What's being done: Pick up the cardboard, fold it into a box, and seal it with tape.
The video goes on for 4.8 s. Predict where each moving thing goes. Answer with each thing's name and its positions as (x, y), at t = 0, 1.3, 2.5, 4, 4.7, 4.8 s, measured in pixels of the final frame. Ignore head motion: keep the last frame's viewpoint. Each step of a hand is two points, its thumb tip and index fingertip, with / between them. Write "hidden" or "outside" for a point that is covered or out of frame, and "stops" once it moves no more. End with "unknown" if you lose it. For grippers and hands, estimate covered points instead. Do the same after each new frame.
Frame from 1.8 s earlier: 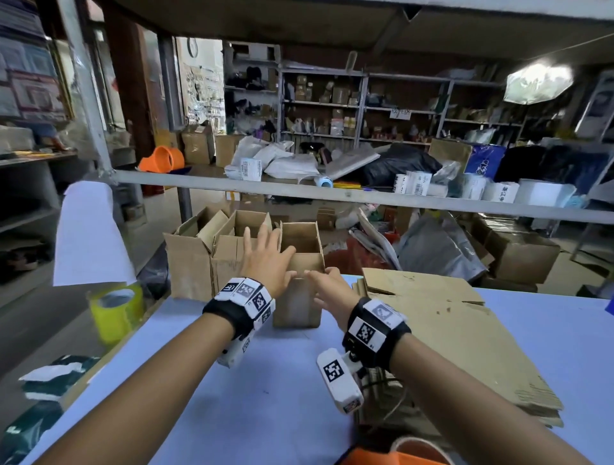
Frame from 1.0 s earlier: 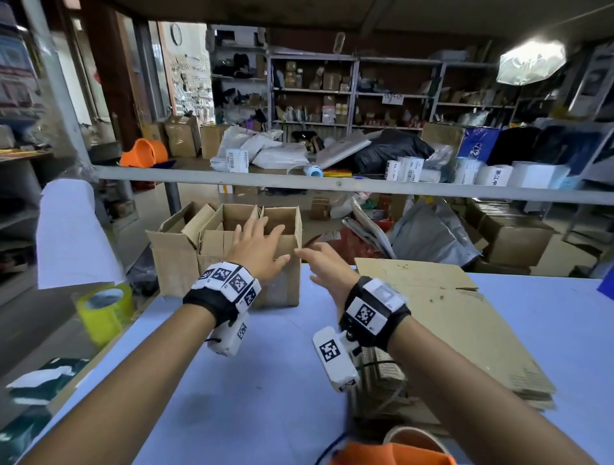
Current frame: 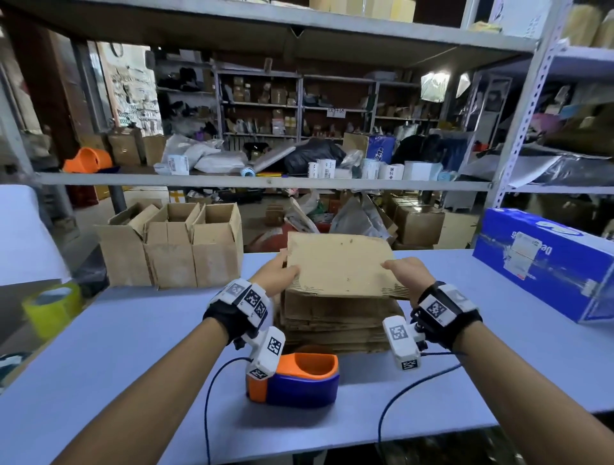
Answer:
plain cardboard box: (341, 265) (177, 307) (193, 312) (196, 312) (187, 313) (188, 310)
orange and blue tape dispenser: (295, 380) (295, 380) (295, 380) (274, 341) (201, 234) (200, 233)
left hand: (299, 266)/(297, 249) (119, 300)/(172, 275) (152, 278)/(161, 254) (151, 276)/(163, 269) (129, 252)/(162, 262) (112, 223)/(157, 251)
right hand: (383, 264)/(392, 266) (214, 272)/(211, 258) (231, 265)/(220, 259) (271, 346)/(252, 323) (184, 207)/(187, 224) (184, 205)/(186, 222)

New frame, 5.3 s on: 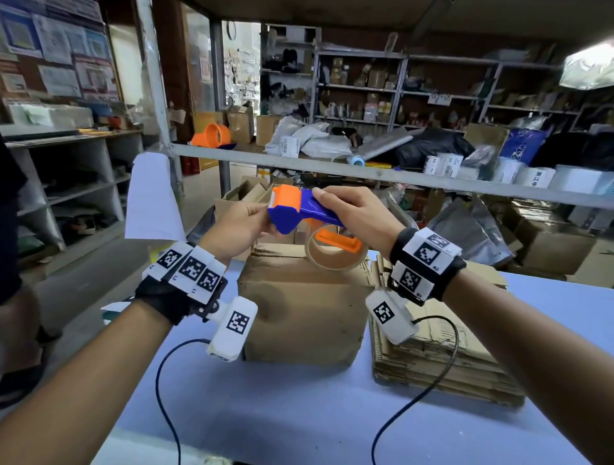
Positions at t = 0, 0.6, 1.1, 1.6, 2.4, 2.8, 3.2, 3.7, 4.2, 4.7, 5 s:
orange and blue tape dispenser: (315, 222) (314, 227) (324, 227) (350, 252) (348, 257) (341, 226) (331, 225) (329, 227) (315, 236) (308, 237) (308, 237)
left hand: (279, 211)/(288, 224) (262, 208)/(250, 236) (246, 217)/(248, 244) (275, 266)/(252, 259) (281, 260)/(254, 254) (282, 263)/(251, 256) (277, 261)/(245, 255) (268, 263)/(241, 255) (233, 245)/(231, 271) (225, 246)/(224, 272) (247, 264)/(253, 282)
right hand: (315, 189)/(313, 214) (302, 197)/(303, 217) (319, 198)/(328, 222) (339, 216)/(346, 242) (346, 227)/(352, 252) (328, 187)/(338, 216) (330, 196)/(331, 218) (326, 201)/(330, 221) (306, 208)/(311, 221) (298, 209)/(303, 221) (298, 209)/(305, 221)

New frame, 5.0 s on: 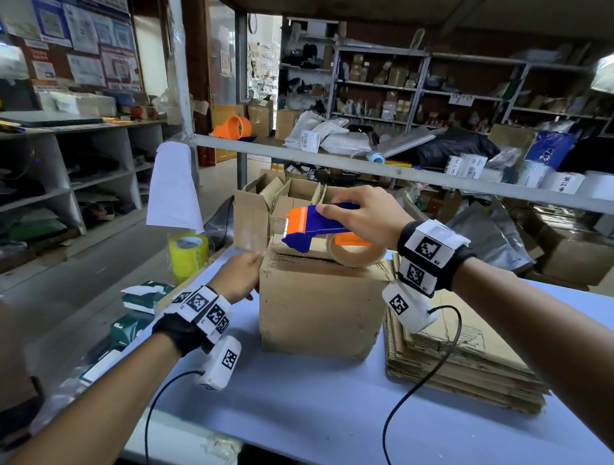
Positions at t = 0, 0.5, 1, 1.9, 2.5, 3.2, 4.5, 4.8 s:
plain cardboard box: (321, 302) (321, 302) (323, 304) (332, 299) (295, 296) (304, 299) stops
orange and blue tape dispenser: (329, 231) (328, 230) (331, 229) (411, 235) (393, 252) (423, 267) (469, 294) (494, 308)
left hand: (266, 255)/(271, 273) (259, 235)/(266, 238) (284, 236)/(288, 240) (288, 241)/(293, 245) (258, 236)/(266, 234) (267, 236)/(270, 237) (269, 238)/(272, 238) (271, 237)/(275, 239)
right hand: (321, 202)/(326, 215) (318, 202)/(326, 216) (317, 202)/(332, 219) (395, 210)/(411, 223) (381, 227)/(394, 242) (411, 238)/(416, 254) (463, 265)/(471, 285) (489, 280)/(492, 298)

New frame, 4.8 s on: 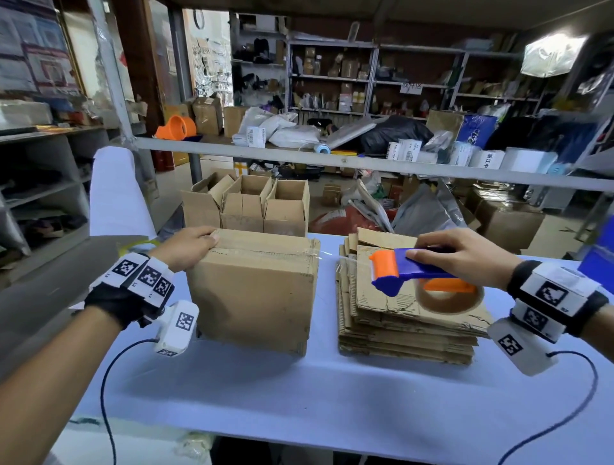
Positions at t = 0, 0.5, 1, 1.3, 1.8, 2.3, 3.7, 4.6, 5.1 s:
plain cardboard box: (254, 290) (255, 289) (255, 289) (255, 289) (254, 289) (257, 290) (346, 188) (329, 211) (327, 211)
orange and blue tape dispenser: (424, 276) (365, 291) (350, 307) (361, 373) (381, 375) stops
stack of flat cardboard: (408, 326) (408, 326) (408, 326) (408, 326) (408, 326) (408, 326) (408, 326) (408, 326) (409, 309)
left hand: (216, 234)/(222, 235) (216, 233)/(223, 234) (217, 233)/(224, 233) (217, 233)/(223, 233) (215, 234)/(223, 236) (222, 239)/(232, 249) (313, 202)/(345, 139) (324, 211)/(316, 185) (314, 206)/(317, 179)
right hand: (410, 250)/(417, 266) (336, 269)/(357, 277) (346, 293)/(364, 291) (377, 388)/(374, 362) (295, 241)/(316, 227) (313, 246)/(279, 257) (347, 218)/(386, 145) (335, 221)/(347, 206) (335, 268)/(343, 239)

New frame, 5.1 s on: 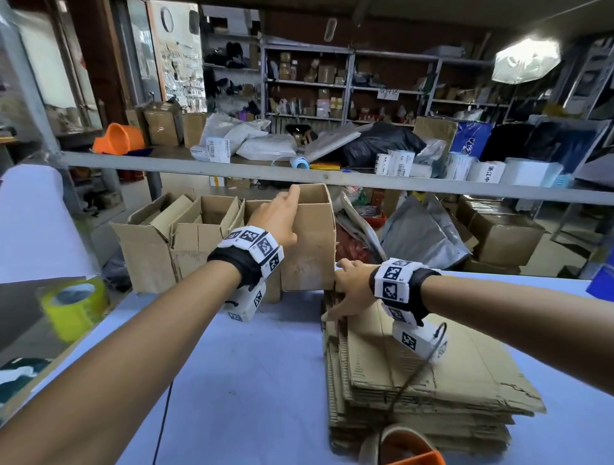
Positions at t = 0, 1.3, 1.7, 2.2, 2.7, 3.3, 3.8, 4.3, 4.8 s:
plain cardboard box: (308, 240) (320, 257) stops
cardboard box with white label: (432, 353) (432, 353) (432, 353) (432, 353) (432, 353) (432, 353) (498, 358) (545, 353) (553, 208)
orange and blue tape dispenser: (403, 451) (403, 451) (403, 451) (403, 451) (403, 451) (341, 451) (183, 364) (130, 380) outside
stack of flat cardboard: (422, 383) (462, 388) (462, 378) (474, 396) (546, 442) outside hidden hidden hidden
left hand: (291, 236)/(293, 203) (317, 265)/(323, 228) (408, 313)/(365, 306) (420, 343)/(403, 344) (460, 371)/(432, 340) outside (191, 426)/(236, 397) (183, 401)/(216, 377) (345, 300)/(349, 268)
right hand: (321, 318)/(329, 275) (350, 344)/(349, 325) (500, 300)/(522, 286) (489, 339)/(492, 358) (527, 357)/(537, 369) (419, 394)/(424, 321) (454, 410)/(436, 347) (492, 363)/(471, 345) outside

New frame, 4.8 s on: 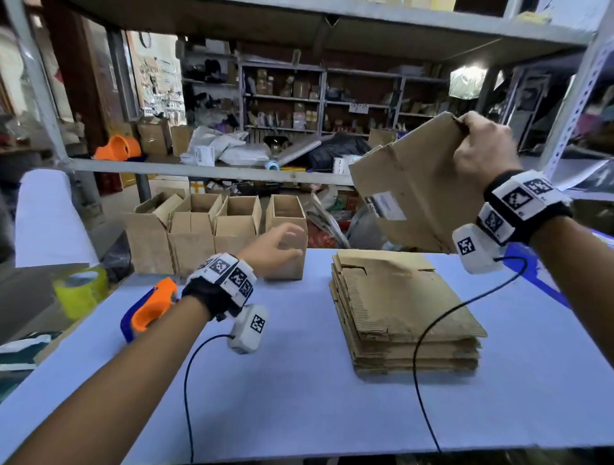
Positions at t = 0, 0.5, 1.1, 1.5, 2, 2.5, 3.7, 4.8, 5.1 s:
cardboard box with white label: (422, 184) (309, 192) (256, 301) (261, 296) (259, 308) (269, 308) (265, 310) (271, 309) (271, 309)
orange and blue tape dispenser: (150, 310) (150, 310) (150, 310) (150, 310) (150, 310) (150, 310) (158, 311) (283, 168) (336, 184)
left hand: (300, 253)/(304, 233) (250, 160)/(228, 154) (220, 226)/(204, 216) (223, 244)/(214, 226) (241, 273)/(223, 231) (246, 269)/(253, 256) (173, 326)/(165, 309) (284, 215)/(256, 151) (290, 231)/(285, 182)
right hand: (473, 143)/(459, 130) (389, 173)/(368, 148) (327, 256)/(315, 225) (319, 247)/(304, 244) (315, 252)/(290, 254) (309, 262)/(290, 256) (274, 280)/(270, 256) (295, 210)/(284, 205) (317, 223)/(310, 211)

